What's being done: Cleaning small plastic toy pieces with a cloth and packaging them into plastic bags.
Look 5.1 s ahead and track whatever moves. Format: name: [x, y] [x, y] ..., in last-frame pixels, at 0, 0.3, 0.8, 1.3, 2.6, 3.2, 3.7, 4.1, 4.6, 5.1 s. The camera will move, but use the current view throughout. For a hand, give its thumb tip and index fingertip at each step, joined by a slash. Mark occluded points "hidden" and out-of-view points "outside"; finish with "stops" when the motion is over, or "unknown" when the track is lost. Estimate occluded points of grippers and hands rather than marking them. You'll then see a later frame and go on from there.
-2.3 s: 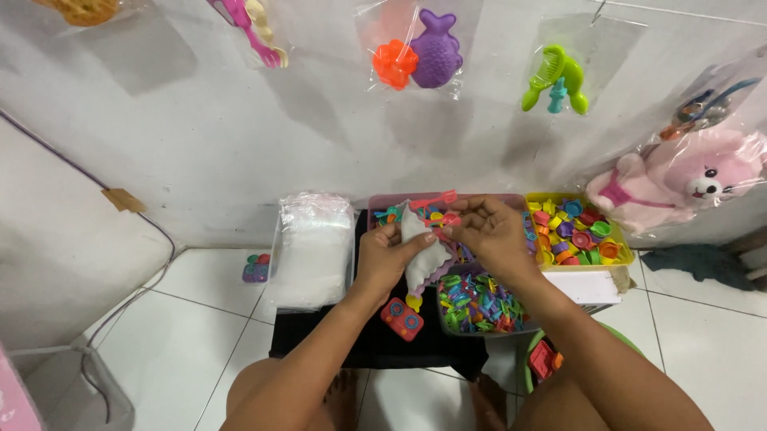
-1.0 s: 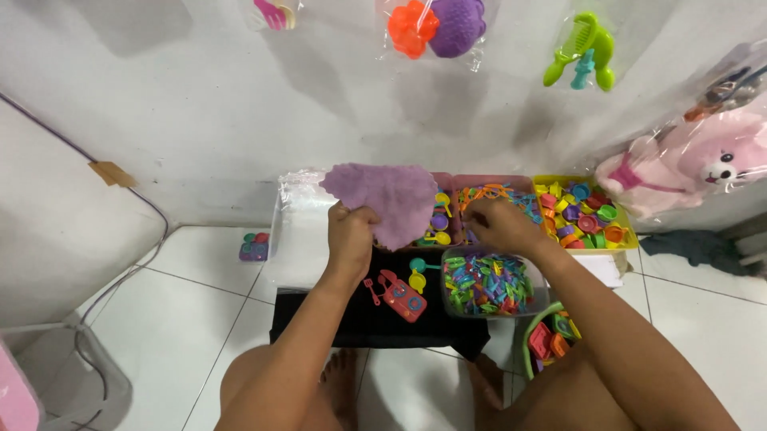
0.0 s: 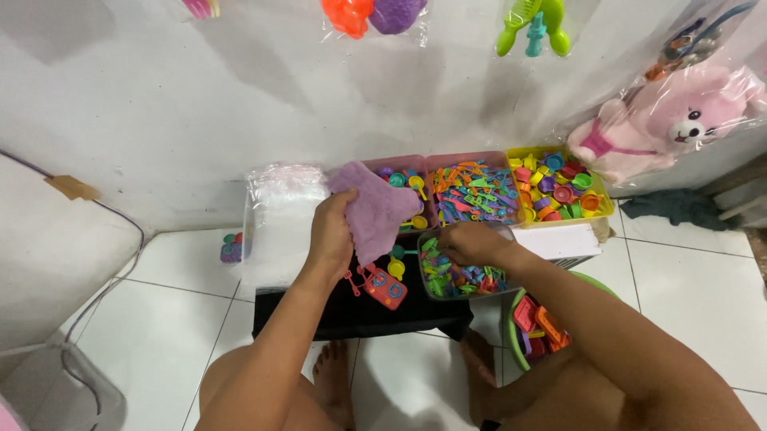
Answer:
purple and white cloth: [374, 212] [376, 213] [394, 224] [384, 214] [420, 196] [380, 197] [365, 185] [369, 189] [374, 190] [368, 197]
small blue toy clips: hidden [448, 234] [403, 210] [393, 201] [404, 193] hidden hidden hidden hidden hidden
left hand: [352, 185]/[357, 189] [356, 188]/[363, 194] [397, 202]/[387, 226] [384, 194]/[386, 206] [393, 202]/[376, 176] [388, 210]/[394, 192] [363, 190]/[369, 194] [364, 193]/[372, 197] [353, 188]/[374, 188] [331, 182]/[355, 184]
right hand: [444, 254]/[444, 252] [456, 234]/[451, 226] [411, 210]/[415, 198] [410, 205]/[411, 208] [413, 184]/[422, 190] [397, 212]/[387, 197] [383, 216]/[377, 200] [388, 219]/[372, 188] [392, 213]/[382, 197] [392, 224]/[370, 202]

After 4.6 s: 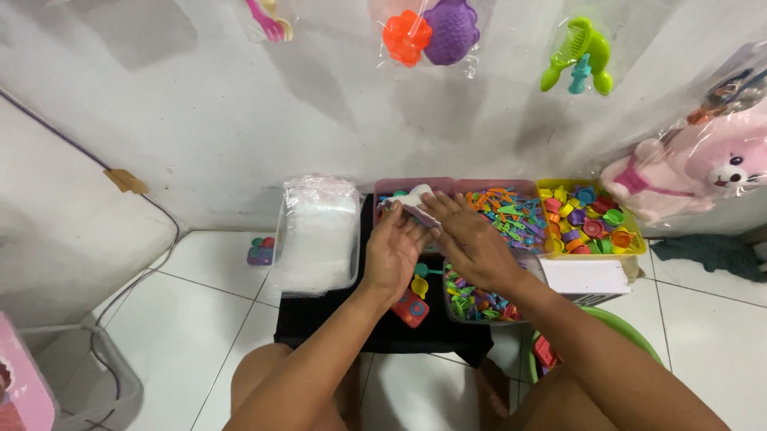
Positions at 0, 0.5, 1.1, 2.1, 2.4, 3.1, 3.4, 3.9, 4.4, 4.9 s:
purple and white cloth: [413, 205] [407, 210] [407, 203] [526, 191] [540, 192] [539, 194] [541, 196] [540, 198] [542, 162] [417, 208]
small blue toy clips: hidden hidden hidden [411, 269] [411, 276] [412, 296] stops
left hand: [393, 200]/[413, 203] [375, 193]/[396, 197] [377, 176]/[383, 211] [409, 273]/[414, 258] [413, 275]/[419, 270] [480, 299]/[479, 289] [499, 301]/[503, 292] [513, 289]/[505, 287] [467, 210]/[474, 212] [420, 205]/[423, 210]
right hand: [429, 228]/[420, 212] [427, 238]/[408, 215] [435, 228]/[415, 208] [577, 154]/[566, 162] [592, 152]/[579, 158] [590, 159]/[577, 164] [593, 162]/[581, 166] [588, 165]/[582, 172] [554, 177]/[545, 205] [443, 228]/[431, 210]

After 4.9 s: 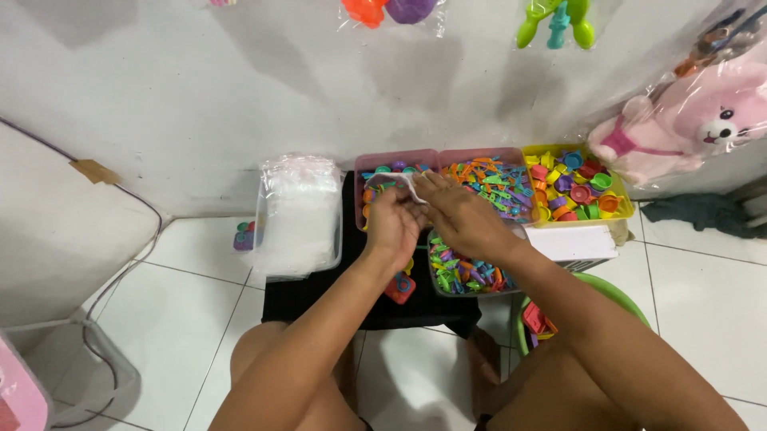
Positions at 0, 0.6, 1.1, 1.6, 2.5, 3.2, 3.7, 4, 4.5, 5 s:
purple and white cloth: [398, 184] [399, 182] [395, 180] [388, 176] [394, 185] [406, 192] [411, 198] [451, 202] [442, 201] [371, 250]
small green toy clips: hidden hidden hidden hidden hidden hidden hidden [419, 227] [424, 302] [424, 302]
left hand: [402, 182]/[405, 187] [385, 168]/[393, 165] [384, 162]/[394, 162] [389, 164]/[396, 164] [391, 174]/[405, 168] [386, 175]/[405, 171] [384, 175]/[395, 190] [415, 228]/[415, 215] [419, 236]/[415, 215] [341, 236]/[366, 229]
right hand: [425, 204]/[413, 186] [421, 198]/[404, 174] [419, 204]/[399, 183] [423, 202]/[401, 177] [422, 202]/[400, 179] [422, 211]/[400, 189] [443, 196]/[422, 179] [483, 164]/[467, 176] [471, 164]/[464, 181] [426, 217]/[410, 215]

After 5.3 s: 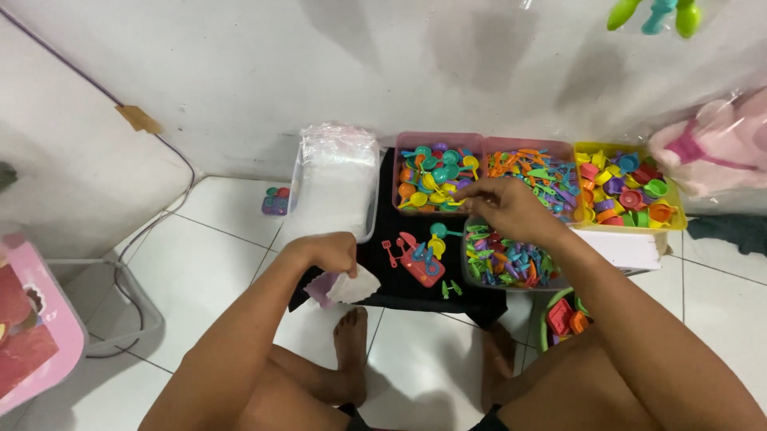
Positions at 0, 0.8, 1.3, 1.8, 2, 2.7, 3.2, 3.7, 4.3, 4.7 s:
purple and white cloth: [343, 286] [317, 291] stops
clear plastic bag: hidden hidden hidden [353, 204] [384, 219] [425, 208] [432, 155] [431, 149] [426, 159] [431, 156]
left hand: [341, 268]/[355, 275] [336, 223]/[336, 229] [330, 229]/[343, 216] [361, 190]/[368, 179] [402, 204]/[411, 186] [378, 153]/[387, 126] [323, 105]/[369, 127] [429, 153]/[421, 146] [434, 158]/[424, 150] [435, 159]/[426, 152]
right hand: [474, 204]/[459, 198] [466, 208]/[455, 204] [466, 205]/[457, 200] [458, 206]/[451, 183] [445, 224]/[448, 152] [464, 223]/[458, 216] [477, 167]/[480, 161] [473, 173]/[481, 168] [480, 167]/[486, 166] [480, 165]/[483, 159]

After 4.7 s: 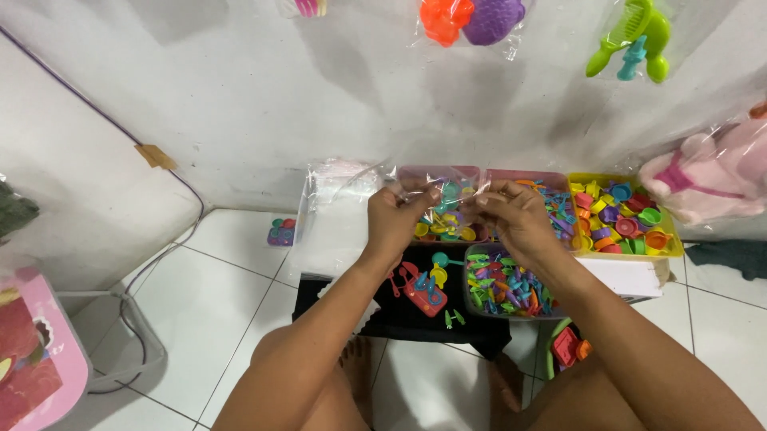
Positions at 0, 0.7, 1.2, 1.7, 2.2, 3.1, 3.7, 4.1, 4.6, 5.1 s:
clear plastic bag: [434, 189] [435, 192] [435, 195] [442, 200] [450, 251] [442, 249] [438, 240] [454, 213] [440, 252] [406, 215]
left hand: [437, 192]/[429, 185] [433, 192]/[431, 185] [437, 191]/[428, 182] [444, 195]/[439, 183] [453, 256]/[448, 193] [447, 234]/[449, 224] [440, 220]/[437, 216] [457, 217]/[452, 215] [435, 209]/[431, 201] [388, 180]/[387, 178]
right hand: [479, 197]/[482, 191] [482, 197]/[488, 194] [486, 197]/[489, 198] [477, 197]/[476, 200] [465, 250]/[456, 231] [469, 221]/[464, 216] [457, 218]/[464, 198] [453, 207]/[464, 212] [477, 196]/[465, 200] [415, 310]/[422, 290]

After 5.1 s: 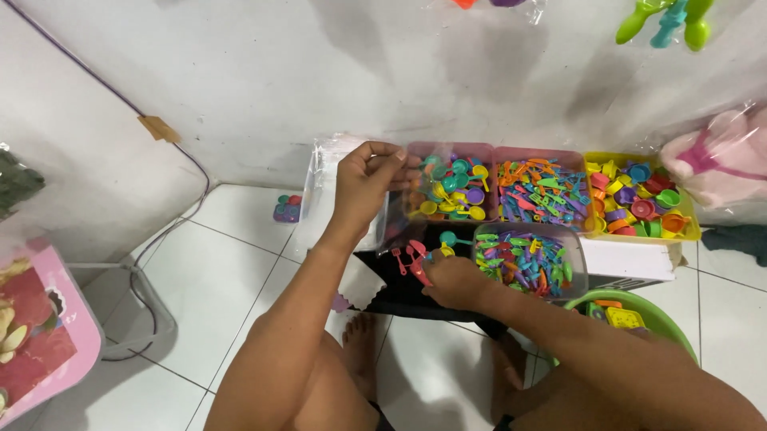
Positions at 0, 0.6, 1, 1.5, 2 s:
red toy stove: [423, 272] [424, 259] [428, 268] [442, 266] [504, 185]
clear plastic bag: [419, 192] [419, 176] [422, 169] [425, 174] [442, 191]
left hand: [401, 154]/[401, 152] [402, 156]/[404, 153] [402, 154]/[402, 149] [407, 155]/[405, 151] [431, 176]/[435, 167]
right hand: [425, 289]/[432, 269] [431, 272]/[437, 256] [428, 278]/[435, 252] [440, 272]/[433, 244] [519, 188]/[522, 153]

